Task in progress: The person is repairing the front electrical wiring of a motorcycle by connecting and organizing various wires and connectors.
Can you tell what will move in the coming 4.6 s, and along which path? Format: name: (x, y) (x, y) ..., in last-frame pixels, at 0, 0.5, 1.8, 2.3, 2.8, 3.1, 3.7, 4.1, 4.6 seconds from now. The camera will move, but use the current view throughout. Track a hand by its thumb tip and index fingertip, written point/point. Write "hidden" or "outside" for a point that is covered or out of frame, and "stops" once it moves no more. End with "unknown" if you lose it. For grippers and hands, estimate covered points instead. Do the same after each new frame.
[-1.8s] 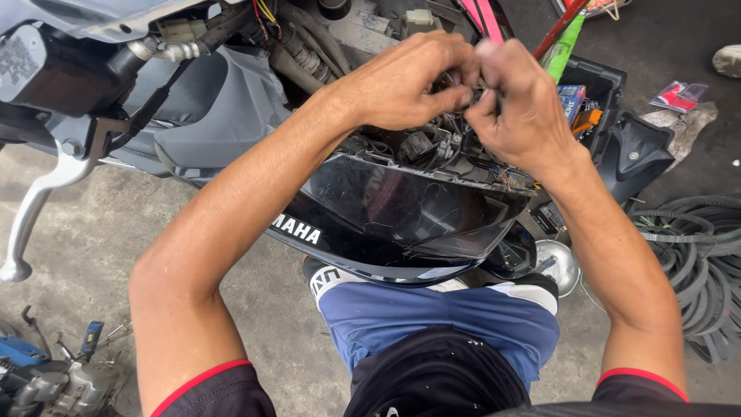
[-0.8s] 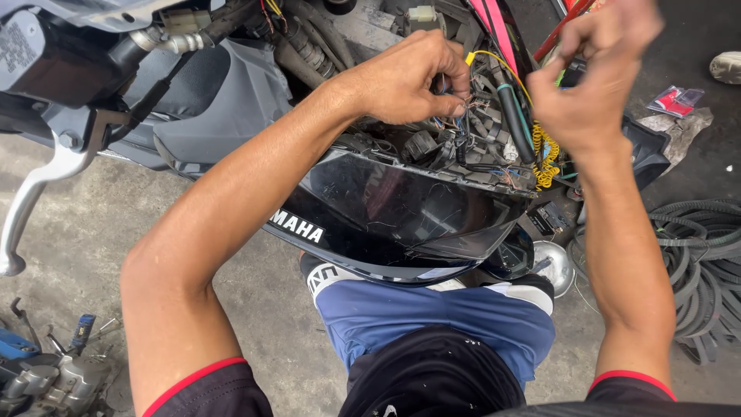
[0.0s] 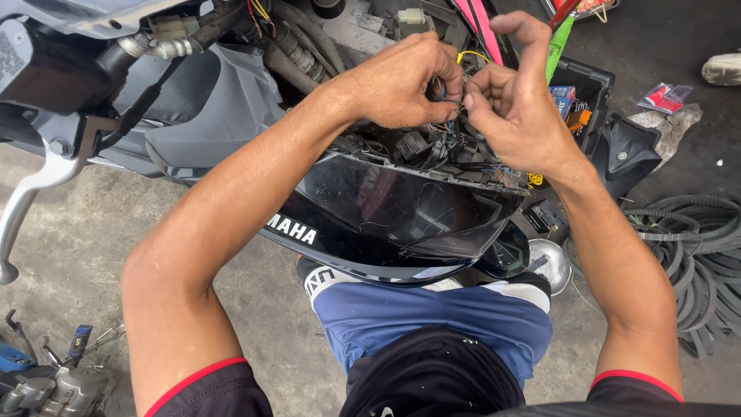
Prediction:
right hand: (469, 98)/(490, 36) (488, 74)/(515, 28) (474, 102)/outside (471, 105)/(548, 5) (471, 107)/(549, 45) (473, 117)/(472, 70) (472, 119)/(467, 120) (471, 108)/(482, 111) (483, 99)/(485, 81)

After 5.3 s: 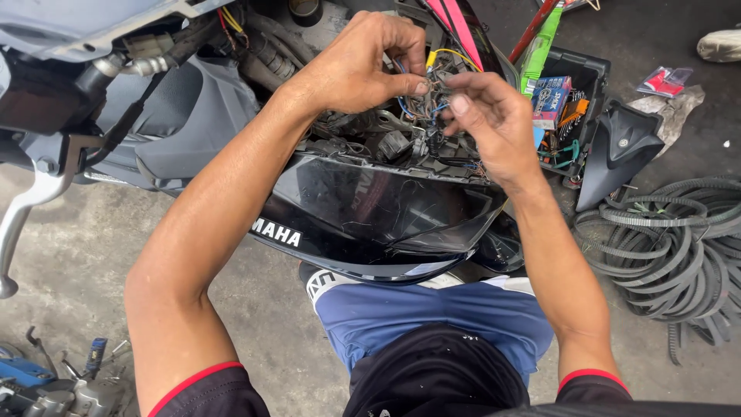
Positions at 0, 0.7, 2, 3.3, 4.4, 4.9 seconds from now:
black-sleeved bundle of thin wires: (435, 114) (433, 105) (444, 92) (442, 101) (443, 97) (438, 96)
left hand: (432, 90)/(415, 82) (429, 87)/(406, 82) (422, 76)/(413, 79) (420, 90)/(425, 88) (430, 91)/(425, 86) (418, 80)/(422, 86)
right hand: (453, 103)/(448, 85) (446, 102)/(447, 117) (452, 77)/(448, 79) (435, 101)/(438, 95) (436, 94)/(443, 93) (431, 94)/(433, 94)

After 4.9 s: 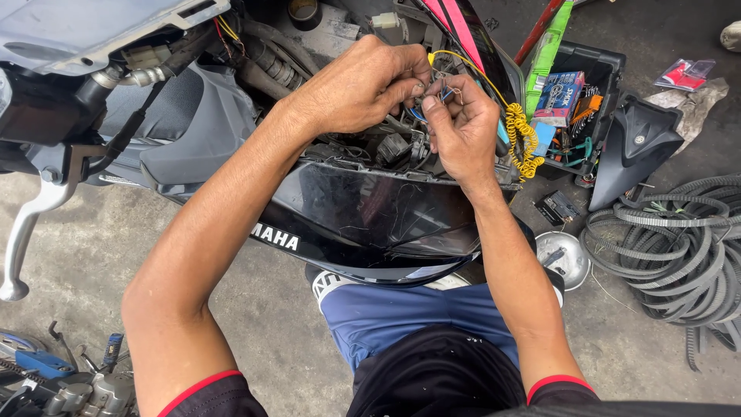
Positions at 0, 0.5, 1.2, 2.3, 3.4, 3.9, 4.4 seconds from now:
blue harness wires with stripped ends: (410, 104) (402, 90) (399, 86) (398, 84) (402, 86) (401, 90) (409, 97)
right hand: (429, 97)/(430, 98) (413, 90)/(419, 88) (422, 87)/(424, 82) (425, 93)/(430, 93) (425, 88)/(443, 89) (422, 94)/(436, 92) (426, 88)/(427, 88)

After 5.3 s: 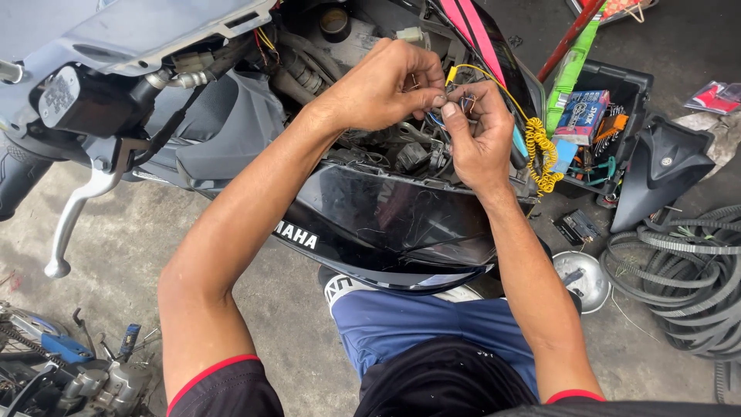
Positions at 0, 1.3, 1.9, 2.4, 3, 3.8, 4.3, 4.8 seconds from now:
black-sleeved bundle of thin wires: (454, 107) (466, 99) (482, 112) (483, 116) (489, 109) (479, 107) (475, 111) (484, 114)
blue harness wires with stripped ends: (424, 97) (441, 100) (435, 92) (442, 108) hidden hidden hidden hidden
left hand: (444, 98)/(434, 103) (429, 84)/(456, 85) (423, 95)/(458, 58) (462, 121)/(454, 101) (471, 101)/(466, 99) (468, 88)/(466, 84) (471, 88)/(457, 92) (458, 104)/(449, 108)
right hand: (448, 102)/(453, 104) (466, 93)/(471, 89) (481, 92)/(481, 84) (491, 96)/(493, 88) (490, 97)/(506, 87) (458, 103)/(468, 109) (459, 105)/(464, 114) (477, 107)/(479, 107)

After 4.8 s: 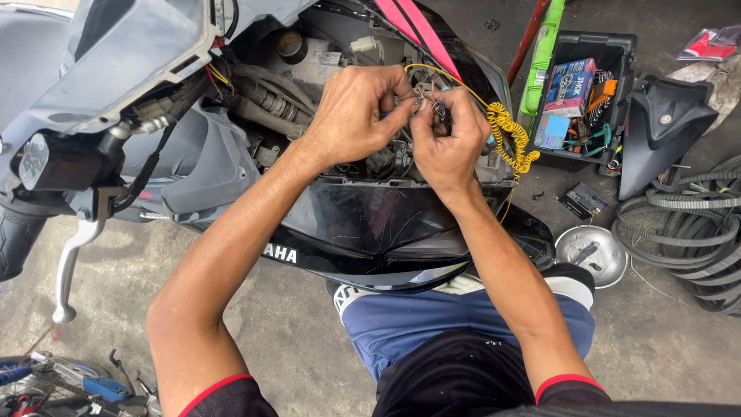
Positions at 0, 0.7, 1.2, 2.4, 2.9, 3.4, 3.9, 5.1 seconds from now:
black-sleeved bundle of thin wires: (435, 109) (436, 102) (437, 104) (420, 103) (415, 110) (418, 106) stops
blue harness wires with stripped ends: hidden (409, 105) hidden (396, 110) (392, 117) (395, 115) (397, 114) (390, 101)
left hand: (409, 104)/(400, 109) (411, 92)/(415, 94) (412, 91)/(413, 92) (391, 94)/(396, 80) (390, 110)/(388, 118) (403, 91)/(388, 113) (405, 104)/(398, 112) (405, 105)/(395, 110)
right hand: (428, 103)/(430, 103) (432, 100)/(432, 100) (422, 100)/(426, 94) (413, 109)/(412, 107) (405, 117)/(406, 113) (418, 101)/(419, 107) (414, 116)/(411, 109) (416, 111)/(412, 113)

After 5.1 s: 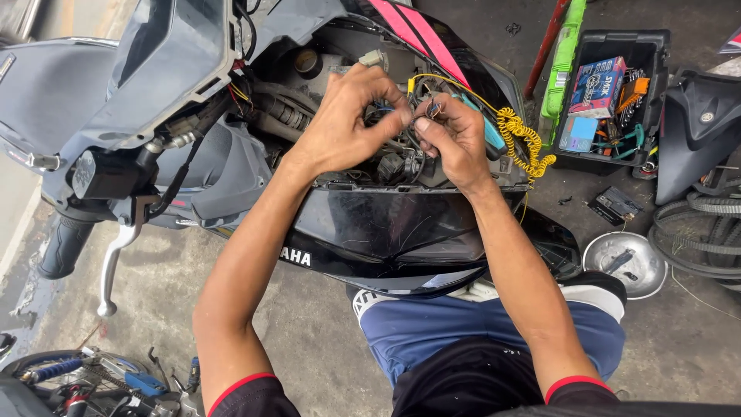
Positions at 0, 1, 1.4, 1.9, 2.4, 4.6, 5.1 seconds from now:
black-sleeved bundle of thin wires: (426, 114) (429, 112) (432, 105) (489, 103) (671, 141) outside (696, 209)
blue harness wires with stripped ends: (394, 111) (407, 108) (412, 107) (421, 118) (399, 100) hidden (416, 95)
left hand: (408, 115)/(399, 120) (408, 103)/(407, 109) (431, 130)/(426, 99) (426, 129)/(421, 122) (375, 87)/(399, 52) (405, 51)/(404, 53) (404, 101)/(416, 65)
right hand: (421, 120)/(417, 121) (426, 114)/(418, 108) (428, 110)/(430, 105) (487, 88)/(488, 88) (659, 153)/(692, 113) outside (675, 230)/(702, 209)

